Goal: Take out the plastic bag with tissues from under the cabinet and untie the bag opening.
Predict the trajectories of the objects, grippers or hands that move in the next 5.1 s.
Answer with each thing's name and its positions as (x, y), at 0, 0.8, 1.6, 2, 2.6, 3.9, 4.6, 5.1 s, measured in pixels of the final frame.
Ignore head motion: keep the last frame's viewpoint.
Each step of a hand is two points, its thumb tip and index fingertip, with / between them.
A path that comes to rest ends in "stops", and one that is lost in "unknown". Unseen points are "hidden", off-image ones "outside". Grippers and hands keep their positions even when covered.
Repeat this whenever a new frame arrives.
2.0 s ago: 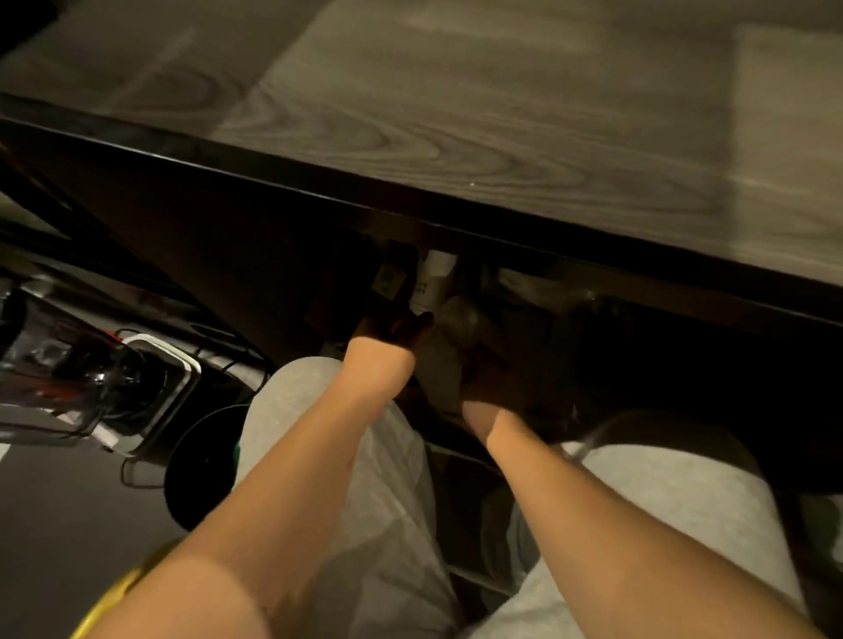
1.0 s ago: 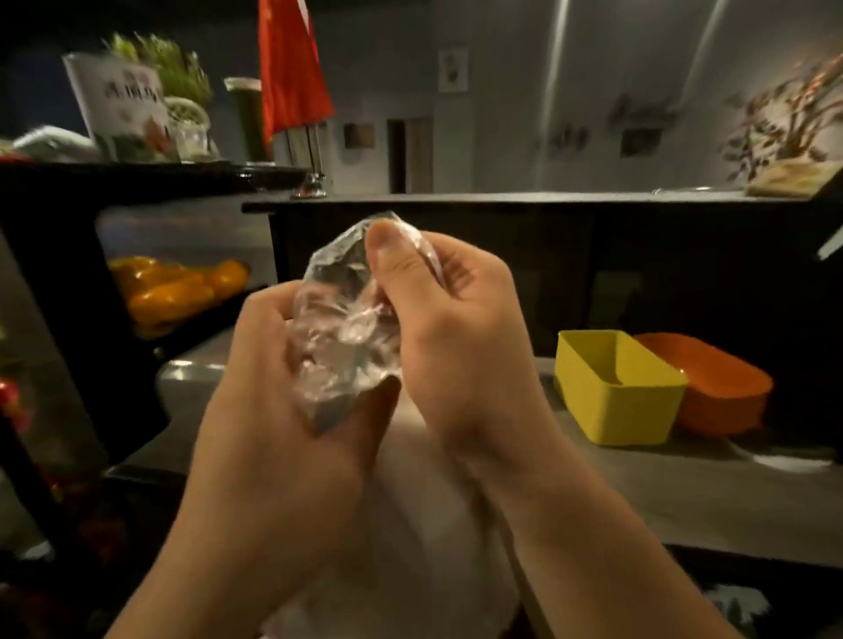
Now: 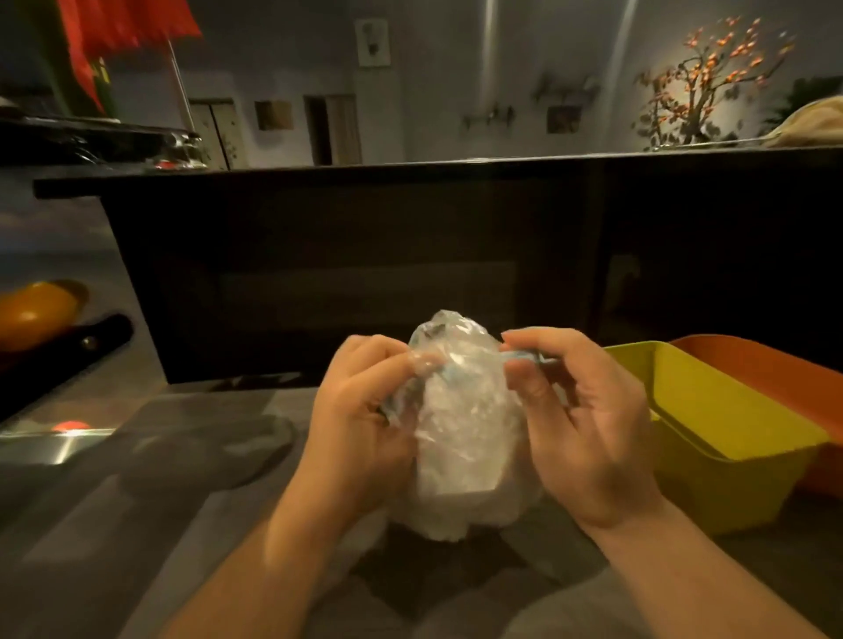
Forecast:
clear plastic bag of tissues: (461, 441) (466, 452) (449, 425) (451, 445) (454, 436) (454, 436) (454, 436) (422, 365)
light blue sealing clip: (474, 364) (471, 379) (432, 354) (410, 372) (449, 383) (88, 556) (64, 540) (85, 536)
left hand: (441, 387)/(452, 355) (431, 393)/(449, 379) (446, 395)/(357, 277) (407, 398)/(330, 276) (491, 460)/(405, 291) (28, 589)/(1, 606) (235, 542)/(190, 473) (415, 415)/(379, 353)
right hand: (514, 350)/(509, 322) (542, 354)/(511, 346) (550, 349)/(519, 286) (518, 374)/(539, 265) (587, 325)/(566, 307) (251, 581)/(248, 538) (282, 608)/(304, 600) (429, 480)/(443, 424)

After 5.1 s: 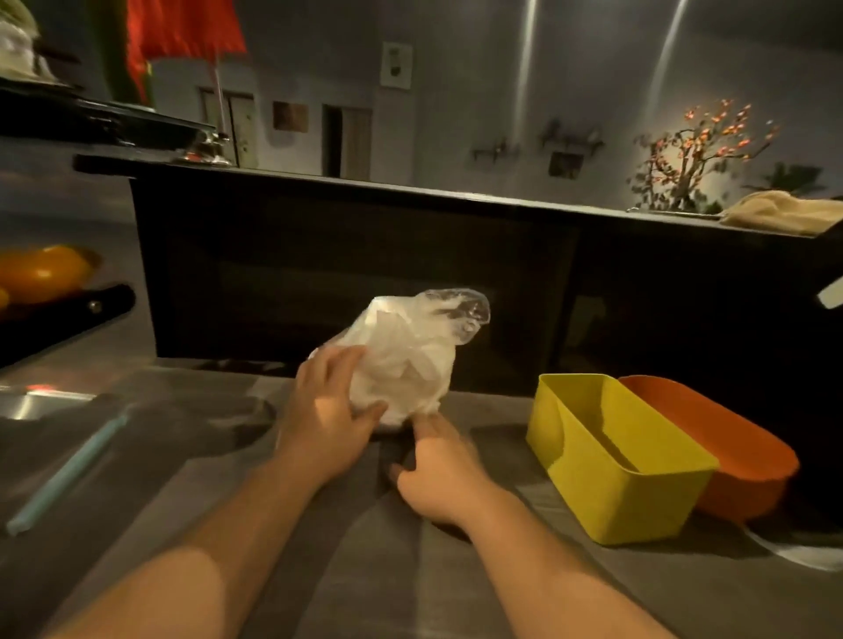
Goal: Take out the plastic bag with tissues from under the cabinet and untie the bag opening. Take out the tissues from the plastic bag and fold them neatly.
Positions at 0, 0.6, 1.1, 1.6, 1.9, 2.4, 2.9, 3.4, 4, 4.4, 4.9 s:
clear plastic bag of tissues: (395, 362) (377, 349) (365, 351) (364, 357) (363, 360) (370, 372) (366, 347) (353, 345) (335, 352) stops
stack of white tissues: hidden hidden hidden hidden hidden hidden hidden hidden (420, 399) (421, 431) (400, 459)
yellow storage box: (619, 456) (602, 434) (581, 446) stops
left hand: (382, 405)/(359, 346) (362, 412)/(348, 398) (394, 451)/(376, 452) (368, 398)/(367, 373) (369, 382)/(378, 388) (339, 394)/(286, 313) (365, 378)/(309, 310) (367, 400)/(307, 313) (374, 419)/(368, 421) (397, 458)/(410, 397) (380, 473)/(393, 401)
right hand: (386, 463)/(406, 418) (484, 383)/(511, 353) (431, 385)/(447, 336) (387, 405)/(377, 388) (409, 380)/(403, 425) (423, 392)/(467, 322) (349, 381)/(343, 360) (349, 346)/(365, 333) (446, 396)/(434, 388) (440, 414)/(429, 406) (405, 465)/(407, 416)

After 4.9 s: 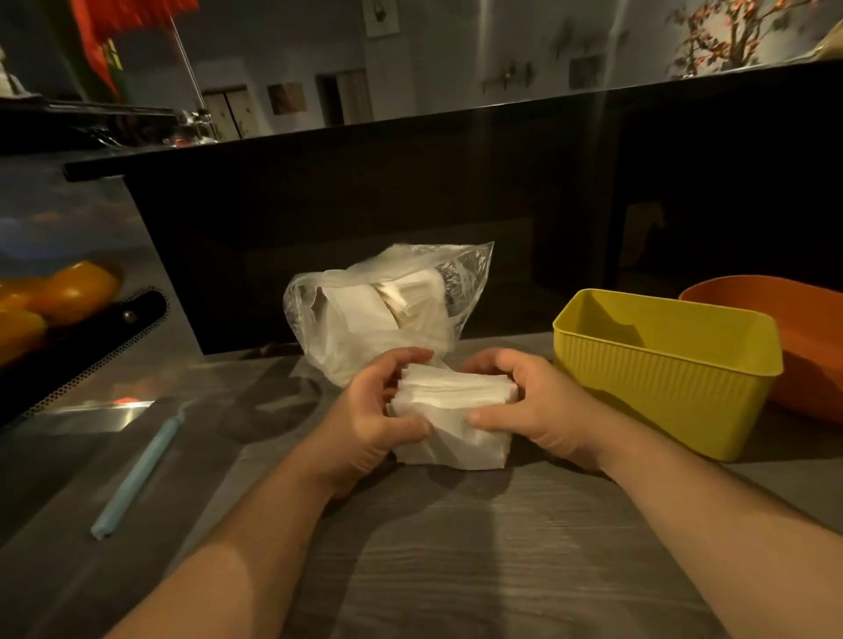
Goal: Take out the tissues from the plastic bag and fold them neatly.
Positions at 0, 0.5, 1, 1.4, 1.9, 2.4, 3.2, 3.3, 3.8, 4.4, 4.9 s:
left hand: (434, 435)/(434, 356) (447, 432)/(437, 368) (434, 427)/(438, 370) (442, 385)/(429, 347) (411, 346)/(424, 348) (435, 424)/(433, 353) stops
right hand: (460, 422)/(453, 370) (474, 422)/(458, 364) (475, 425)/(461, 373) (470, 362)/(470, 350) (480, 327)/(471, 342) (473, 411)/(475, 347) (464, 413)/(465, 356) (463, 411)/(463, 354) (471, 419)/(465, 353) (473, 422)/(464, 365) (471, 408)/(463, 359)

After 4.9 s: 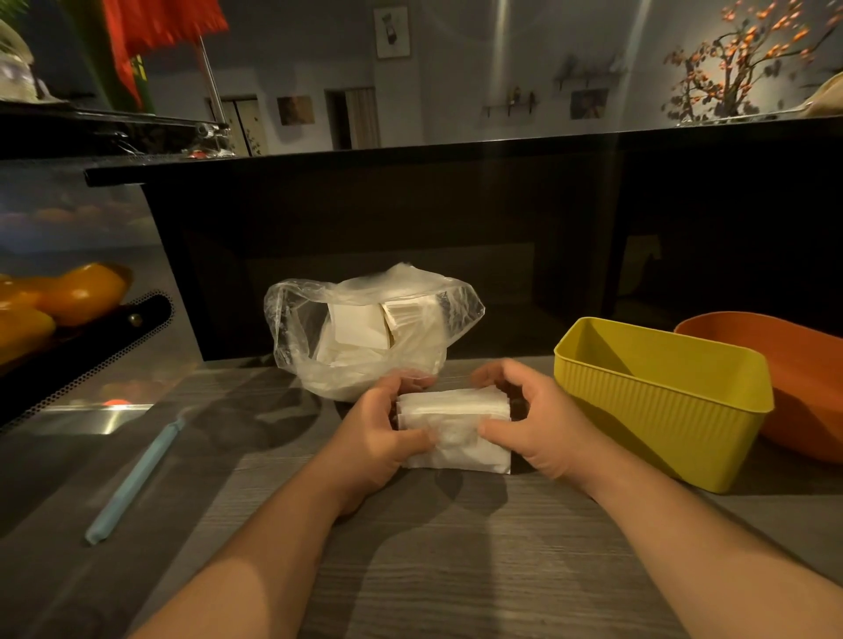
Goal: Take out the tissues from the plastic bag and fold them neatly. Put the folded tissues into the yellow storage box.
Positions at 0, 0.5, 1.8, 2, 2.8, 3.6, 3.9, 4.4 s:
stack of white tissues: (454, 428) (455, 432) (464, 414) (454, 412) (465, 425) (684, 322) (624, 342) (614, 388)
yellow storage box: (664, 401) (664, 401) (664, 401) (664, 401) (664, 401) (671, 413) (673, 431) (673, 436)
left hand: (438, 443)/(435, 384) (436, 448)/(435, 383) (457, 419)/(442, 379) (438, 412)/(438, 383) (450, 415)/(441, 380) (585, 409)/(594, 380) (605, 445)/(543, 328) (624, 466)/(574, 370)
right hand: (472, 429)/(467, 381) (474, 431)/(458, 377) (468, 424)/(478, 367) (463, 417)/(472, 354) (472, 459)/(449, 379) (691, 348)/(696, 270) (636, 373)/(625, 295) (657, 437)/(595, 364)

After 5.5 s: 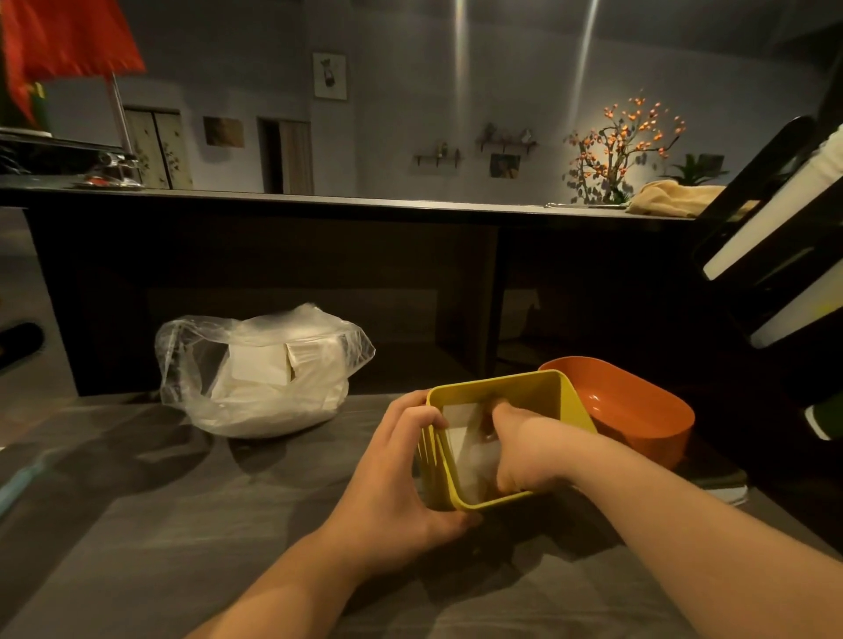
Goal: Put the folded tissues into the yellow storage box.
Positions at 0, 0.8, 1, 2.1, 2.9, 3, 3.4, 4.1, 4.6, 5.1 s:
clear plastic bag of tissues: (263, 372) (263, 372) (263, 372) (263, 372) (260, 357) (264, 358) (279, 364) (268, 354) (278, 374) (278, 374)
stack of white tissues: (472, 451) (456, 446) (455, 450) hidden hidden hidden hidden hidden hidden hidden
stack of white tissues: hidden hidden hidden (277, 368) (291, 349) (287, 350) (300, 345) (297, 376) (309, 408) (330, 470)
yellow storage box: (507, 439) (494, 447) (496, 449) (492, 426) stops
left hand: (488, 519)/(460, 421) (478, 510)/(449, 412) (475, 509)/(447, 409) (301, 423)/(297, 425) (287, 417)/(274, 412) (288, 420)/(279, 407) (295, 429)/(288, 396) (282, 410)/(273, 368) (266, 412)/(247, 346) (310, 484)/(324, 387)
right hand: (504, 486)/(487, 417) (463, 458)/(476, 419) (467, 479)/(440, 414) (323, 388)/(312, 382) (293, 337)/(287, 312) (283, 334)/(285, 323) (312, 339)/(320, 335) (320, 374)/(309, 365) (336, 406)/(329, 391) (358, 463)/(336, 448)

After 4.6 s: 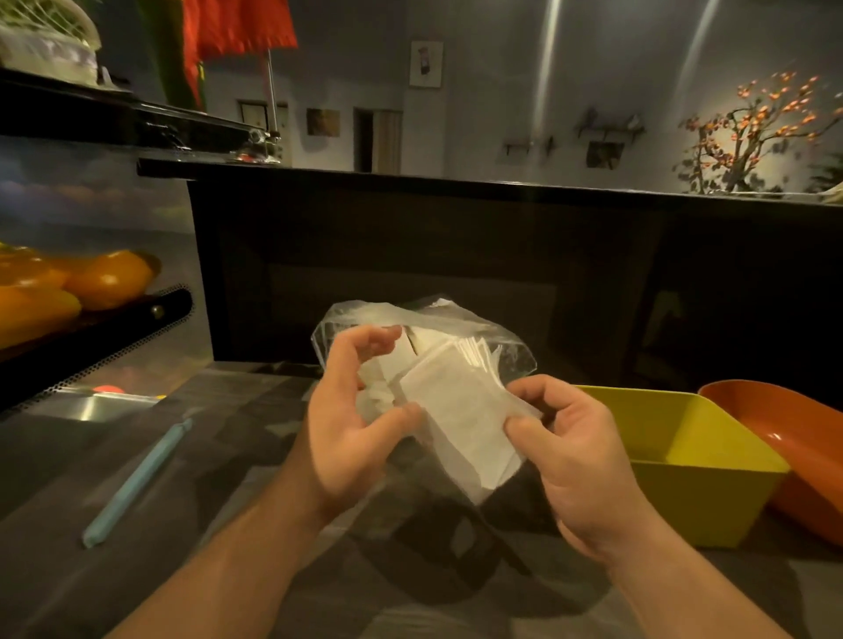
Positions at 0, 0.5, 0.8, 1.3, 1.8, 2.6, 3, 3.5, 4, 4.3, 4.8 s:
stack of white tissues: (466, 412) (496, 489) (514, 533) (496, 516) (490, 496) (485, 495) (488, 497) (486, 500) (483, 504) (481, 506) (474, 515)
left hand: (424, 411)/(403, 335) (469, 501)/(479, 390) (479, 521)/(485, 486) (458, 526)/(481, 458) (445, 508)/(476, 451) (449, 499)/(469, 428) (448, 501)/(473, 436) (449, 515)/(479, 441) (440, 517)/(480, 445) (440, 515)/(473, 450) (419, 501)/(455, 443)
right hand: (489, 412)/(484, 395) (530, 488)/(511, 468) (546, 497)/(515, 474) (505, 529)/(506, 472) (507, 509)/(511, 465) (501, 496)/(505, 446) (500, 503)/(502, 453) (492, 505)/(500, 457) (489, 515)/(494, 459) (486, 515)/(497, 463) (503, 516)/(495, 462)

